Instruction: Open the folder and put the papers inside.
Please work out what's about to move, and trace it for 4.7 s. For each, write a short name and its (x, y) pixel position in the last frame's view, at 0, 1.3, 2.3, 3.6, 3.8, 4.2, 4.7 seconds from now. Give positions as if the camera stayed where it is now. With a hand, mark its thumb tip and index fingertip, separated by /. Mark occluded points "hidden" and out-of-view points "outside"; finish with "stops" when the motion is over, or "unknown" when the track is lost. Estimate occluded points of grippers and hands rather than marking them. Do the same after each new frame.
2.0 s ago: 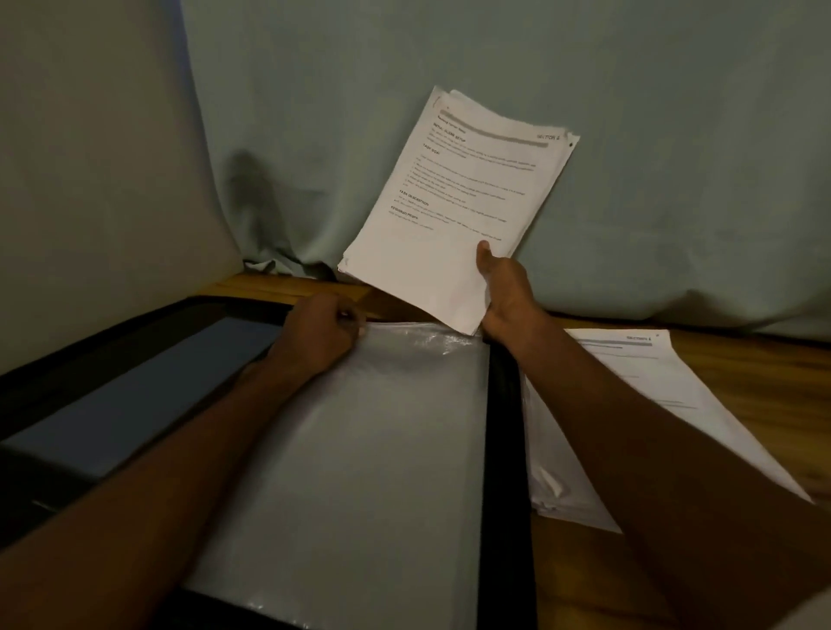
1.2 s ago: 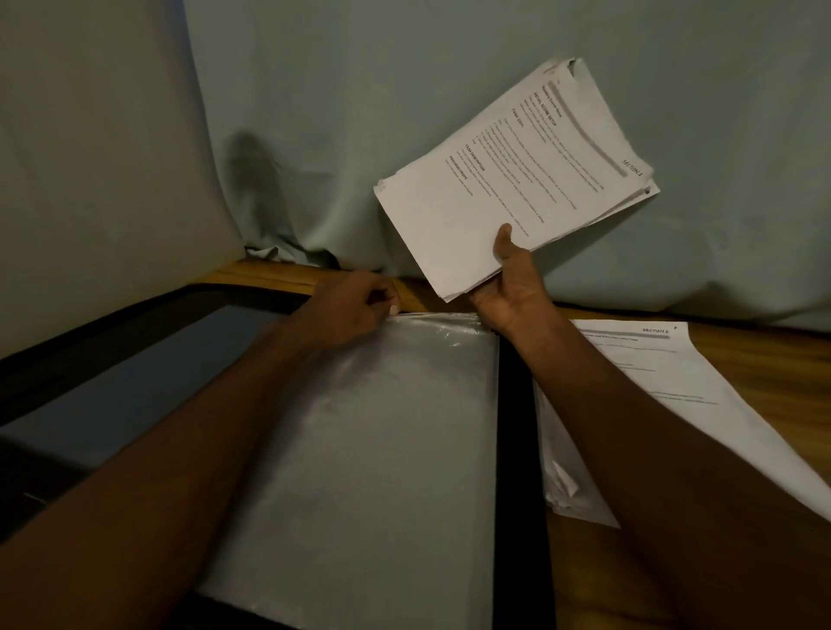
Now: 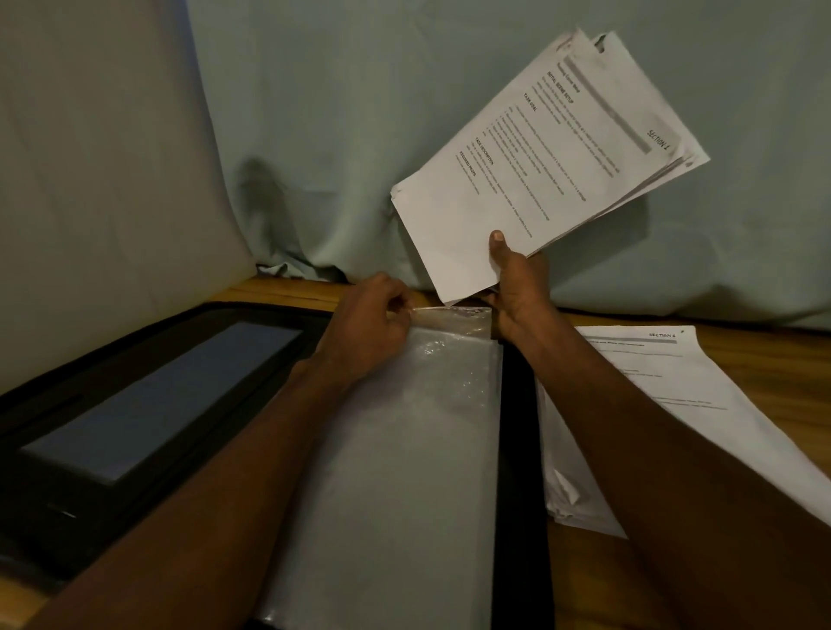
bundle of printed papers: (540, 169) (492, 219) (475, 250) (456, 261) stops
clear plastic sleeve: (400, 461) (398, 475) (388, 472) (382, 469) stops
left hand: (401, 317)/(411, 312) (423, 312)/(430, 315) (365, 325)/(386, 313) (341, 311)/(358, 318) (341, 318)/(360, 317) (347, 326)/(359, 322) (348, 317)/(354, 317)
right hand: (489, 236)/(497, 233) (470, 274)/(478, 268) (469, 294)/(481, 285) (468, 308)/(470, 286) stops

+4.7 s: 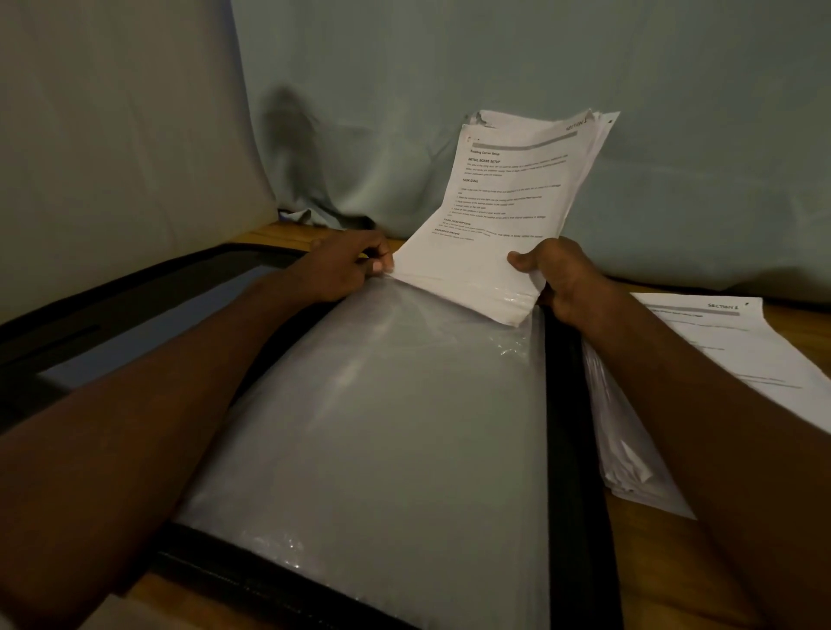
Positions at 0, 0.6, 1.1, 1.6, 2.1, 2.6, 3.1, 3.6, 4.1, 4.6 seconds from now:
bundle of printed papers: (504, 217) (501, 216) (494, 213) (492, 219) (493, 222) (490, 220) (478, 223) (478, 233) (474, 242) (477, 246)
left hand: (378, 267)/(384, 267) (366, 273)/(396, 263) (366, 264)/(385, 260) (374, 270)/(392, 275) (395, 270)/(402, 269) (374, 269)/(397, 279) (384, 270)/(399, 272) (384, 266)/(397, 274) (398, 265)/(407, 255) (455, 275)/(452, 275)
right hand: (507, 265)/(510, 243) (508, 263)/(508, 242) (504, 261)/(503, 237) (509, 267)/(502, 244) (506, 266)/(500, 246) (505, 265)/(498, 246) (500, 273)/(489, 255) (501, 277)/(489, 254) (498, 275)/(481, 252) (500, 249)/(504, 244)

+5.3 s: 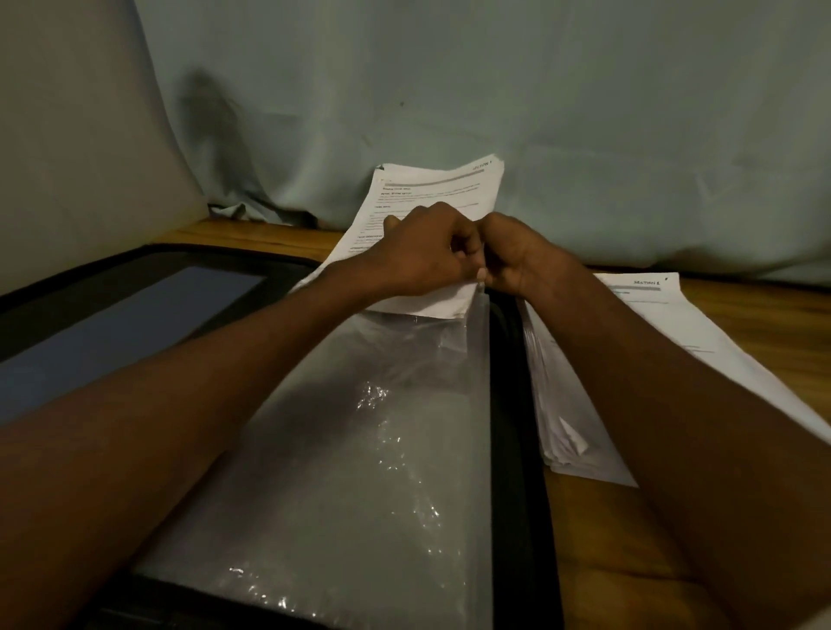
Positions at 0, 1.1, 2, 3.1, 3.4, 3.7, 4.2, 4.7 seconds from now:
bundle of printed papers: (400, 240) (403, 271) (405, 271) (411, 277) (412, 292) (402, 291) (391, 293) (392, 304)
clear plastic sleeve: (357, 429) (330, 417) (345, 416) (333, 411) (332, 411) (331, 413) (344, 415) (357, 417)
left hand: (488, 267)/(477, 269) (378, 274)/(372, 272) (405, 259)/(401, 259) (471, 254)/(477, 246) (476, 262)/(474, 239) (457, 243)/(449, 241) (327, 274)/(329, 271) (332, 264)/(328, 266)
right hand: (465, 245)/(448, 240) (448, 260)/(445, 254) (448, 250)/(443, 243) (468, 228)/(452, 237) (472, 241)/(458, 246) (460, 243)/(459, 255) (462, 261)/(454, 256) (456, 256)/(461, 238)

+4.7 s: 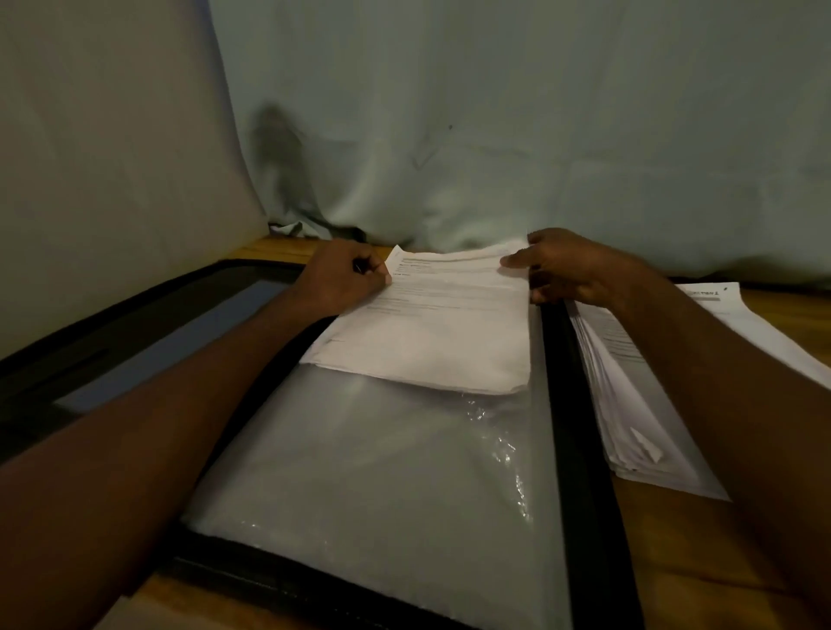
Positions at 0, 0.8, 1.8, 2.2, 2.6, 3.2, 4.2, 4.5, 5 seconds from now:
bundle of printed papers: (441, 314) (443, 326) (431, 361) (430, 361) (411, 345) (413, 356) (421, 362) stops
clear plastic sleeve: (409, 422) (416, 418) (414, 425) (410, 424) (391, 406) (398, 402) (403, 400) stops
left hand: (387, 277)/(383, 278) (382, 273)/(381, 273) (411, 280)/(406, 283) (443, 281)/(439, 285) (417, 249)/(418, 254) (404, 250)/(394, 265) (404, 260)/(397, 267) (422, 260)/(410, 270) (463, 251)/(460, 255)
right hand: (505, 268)/(509, 250) (421, 242)/(444, 249) (439, 267)/(438, 268) (466, 265)/(464, 268) (463, 259)/(461, 258) (465, 276)/(474, 266) (453, 267)/(454, 275) (459, 274)/(451, 275) (478, 259)/(465, 266)

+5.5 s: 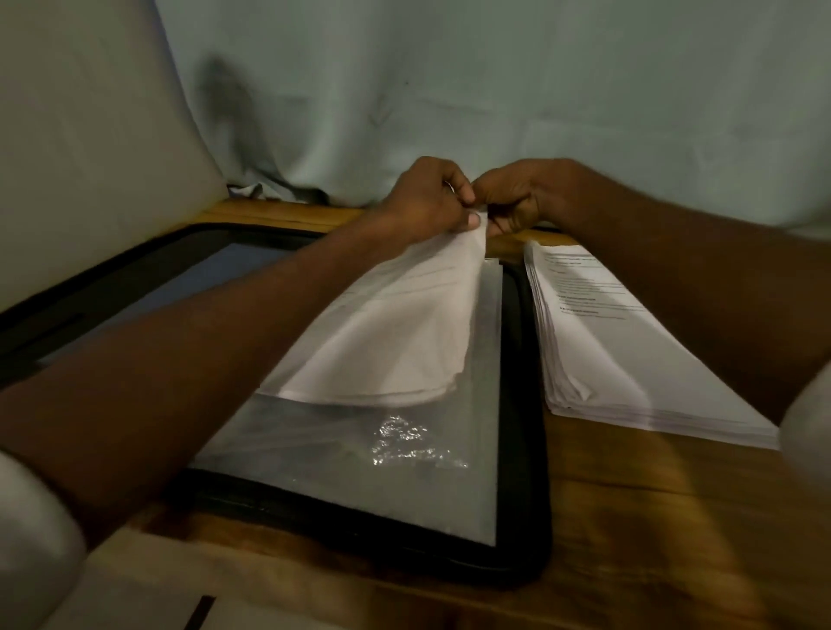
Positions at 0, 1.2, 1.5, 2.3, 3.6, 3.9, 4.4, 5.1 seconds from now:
bundle of printed papers: (396, 314) (377, 344) (371, 347) (372, 364) (374, 374) (374, 374) (374, 374) (386, 350)
clear plastic sleeve: (377, 351) (369, 360) (367, 360) (376, 370) (374, 380) (374, 380) (374, 380) (387, 358)
left hand: (475, 225)/(467, 206) (430, 219)/(426, 223) (420, 237)/(401, 239) (391, 235)/(373, 241) (502, 386)/(453, 305) (495, 443)/(428, 357) (422, 427)/(339, 354) (425, 369)/(428, 397)
right hand: (459, 214)/(451, 213) (458, 244)/(452, 246) (470, 267)/(464, 269) (400, 255)/(403, 261) (475, 292)/(475, 248) (439, 334)/(443, 291) (445, 334)/(455, 296) (536, 279)/(516, 263)

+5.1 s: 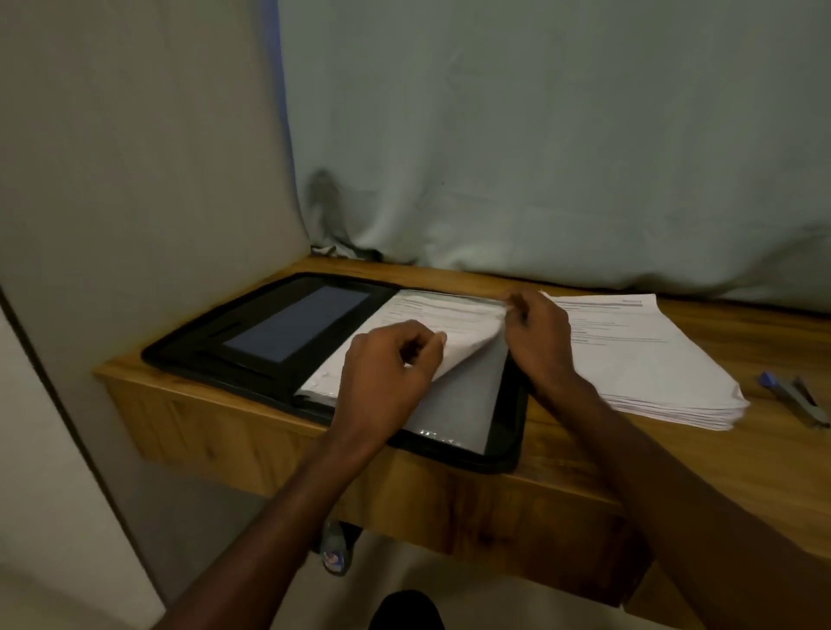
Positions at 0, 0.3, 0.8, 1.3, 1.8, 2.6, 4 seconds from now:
bundle of printed papers: (422, 331) (399, 324) (286, 304) (301, 322) stops
clear plastic sleeve: (422, 335) (399, 327) (287, 307) (301, 322) stops
thick stack of printed papers: (631, 353) (631, 353) (631, 353) (631, 353) (631, 353) (603, 358) (618, 339)
left hand: (441, 336)/(442, 354) (369, 295)/(365, 302) (181, 283)/(188, 276) (262, 320)/(269, 306) (272, 341)/(275, 327) (546, 299)/(539, 310) (588, 277)/(590, 277)
right hand: (516, 307)/(505, 298) (453, 295)/(457, 286) (312, 305)/(321, 298) (305, 335)/(313, 318) (367, 326)/(382, 314) (648, 332)/(634, 332) (675, 286)/(681, 276)

